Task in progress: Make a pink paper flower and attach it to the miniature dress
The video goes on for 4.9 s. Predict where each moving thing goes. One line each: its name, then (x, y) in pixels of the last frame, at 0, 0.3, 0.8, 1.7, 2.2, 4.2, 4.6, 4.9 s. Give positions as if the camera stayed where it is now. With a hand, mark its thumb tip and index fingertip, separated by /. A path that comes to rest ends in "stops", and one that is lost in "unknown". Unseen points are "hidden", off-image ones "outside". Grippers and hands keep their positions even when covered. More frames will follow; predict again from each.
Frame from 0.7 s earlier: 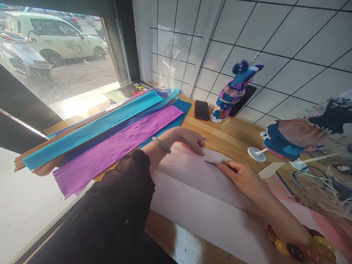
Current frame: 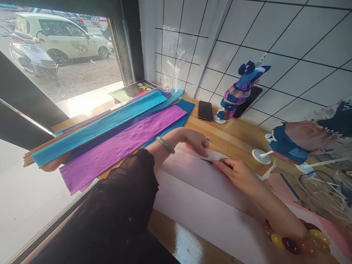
black and yellow thread snips: (215, 163) (214, 162) (213, 162) (207, 160) (207, 160) hidden hidden outside
large pale pink paper sheet: (215, 204) (215, 204) (215, 204) (215, 204) (215, 204) (258, 237) (284, 260) (272, 252)
long pale pink paper strip: (215, 155) (215, 155) (215, 155) (214, 154) (215, 154) (246, 171) (260, 180) (257, 180)
left hand: (206, 157)/(200, 154) (206, 158)/(199, 152) (207, 158)/(200, 154) (206, 158)/(199, 153) (205, 158)/(198, 153) (220, 170)/(212, 169) (247, 192)/(245, 188) (237, 191)/(237, 191)
right hand: (214, 162)/(217, 172) (213, 161)/(214, 171) (211, 162)/(215, 173) (204, 161)/(210, 171) (206, 160)/(209, 171) unknown

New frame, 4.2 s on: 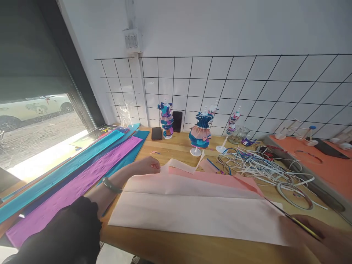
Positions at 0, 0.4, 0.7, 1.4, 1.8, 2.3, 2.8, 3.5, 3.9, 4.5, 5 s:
black and yellow thread snips: hidden hidden (286, 208) (198, 179) (188, 176) (182, 176) stops
large pale pink paper sheet: (195, 208) (214, 216) (210, 216) (203, 212) (191, 206) stops
long pale pink paper strip: (177, 165) (185, 167) (184, 168) (187, 167) (184, 167) (183, 167) (182, 167) (180, 167) (180, 168) (180, 166) (177, 165)
left hand: (160, 171)/(158, 173) (178, 179)/(181, 178) (174, 181)/(177, 181) (176, 169)/(178, 170) (176, 168)/(178, 170) (176, 168)/(178, 169) (175, 168)/(178, 169) (175, 167)/(177, 169) (175, 168)/(177, 170) (173, 167)/(176, 168) (166, 172)/(165, 172)

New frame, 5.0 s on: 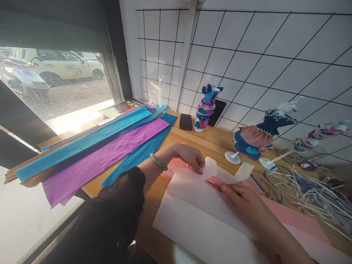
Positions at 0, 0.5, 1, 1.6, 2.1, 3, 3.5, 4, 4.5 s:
black and yellow thread snips: (217, 187) (215, 180) (210, 178) (209, 178) (208, 177) (212, 185) (206, 178) (204, 176) (203, 176)
left hand: (202, 176)/(198, 174) (212, 173)/(208, 173) (211, 173)/(208, 172) (211, 172)/(209, 172) (211, 173)/(208, 172) (192, 170)/(192, 169) (200, 167)/(200, 167) (199, 167)/(204, 167) (199, 166)/(203, 166)
right hand: (221, 187)/(215, 193) (218, 181)/(215, 191) (213, 179)/(217, 193) (211, 178)/(209, 191) (211, 178)/(213, 194) (213, 185)/(211, 190) (207, 177)/(203, 183) (202, 174)/(201, 185) (200, 173)/(202, 186)

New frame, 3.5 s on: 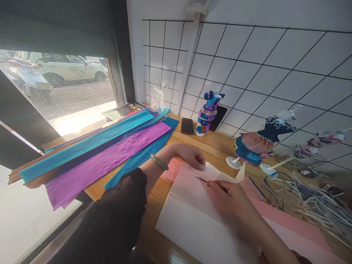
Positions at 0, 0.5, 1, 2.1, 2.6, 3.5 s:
black and yellow thread snips: (209, 183) (206, 181) (206, 181) (200, 177) (200, 176) (195, 174)
right hand: (210, 182)/(206, 188) (205, 179)/(203, 190) (203, 178)/(205, 191) (199, 176)/(199, 186) (199, 175)/(199, 187) (192, 172)/(193, 184)

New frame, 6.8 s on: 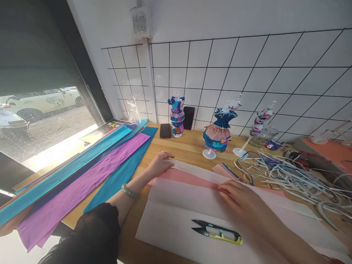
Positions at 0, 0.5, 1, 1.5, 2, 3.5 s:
long pale pink paper strip: (205, 174) (187, 168) (192, 173) (182, 174) (186, 168) (183, 172)
left hand: (174, 164)/(174, 159) (174, 163)/(174, 164) (176, 163)/(179, 166) (179, 178)/(183, 169) (177, 171)/(181, 164) (172, 159)/(173, 164)
right hand: (225, 191)/(219, 192) (188, 180)/(192, 185) (197, 170)/(198, 175) (188, 171)/(189, 177) (192, 167)/(194, 171) (186, 172)/(190, 176)

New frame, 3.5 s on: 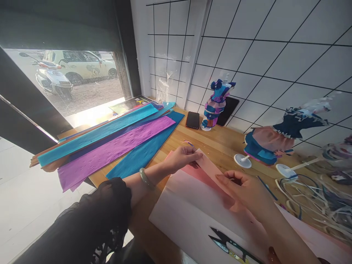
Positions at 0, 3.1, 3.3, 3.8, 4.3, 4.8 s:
long pale pink paper strip: (213, 173) (204, 154) (202, 153) (211, 155) (218, 154) (221, 149)
left hand: (205, 155)/(202, 160) (163, 123)/(162, 124) (162, 122)/(160, 122) (172, 125)/(170, 122) (197, 145)/(197, 145) (217, 168)/(222, 181)

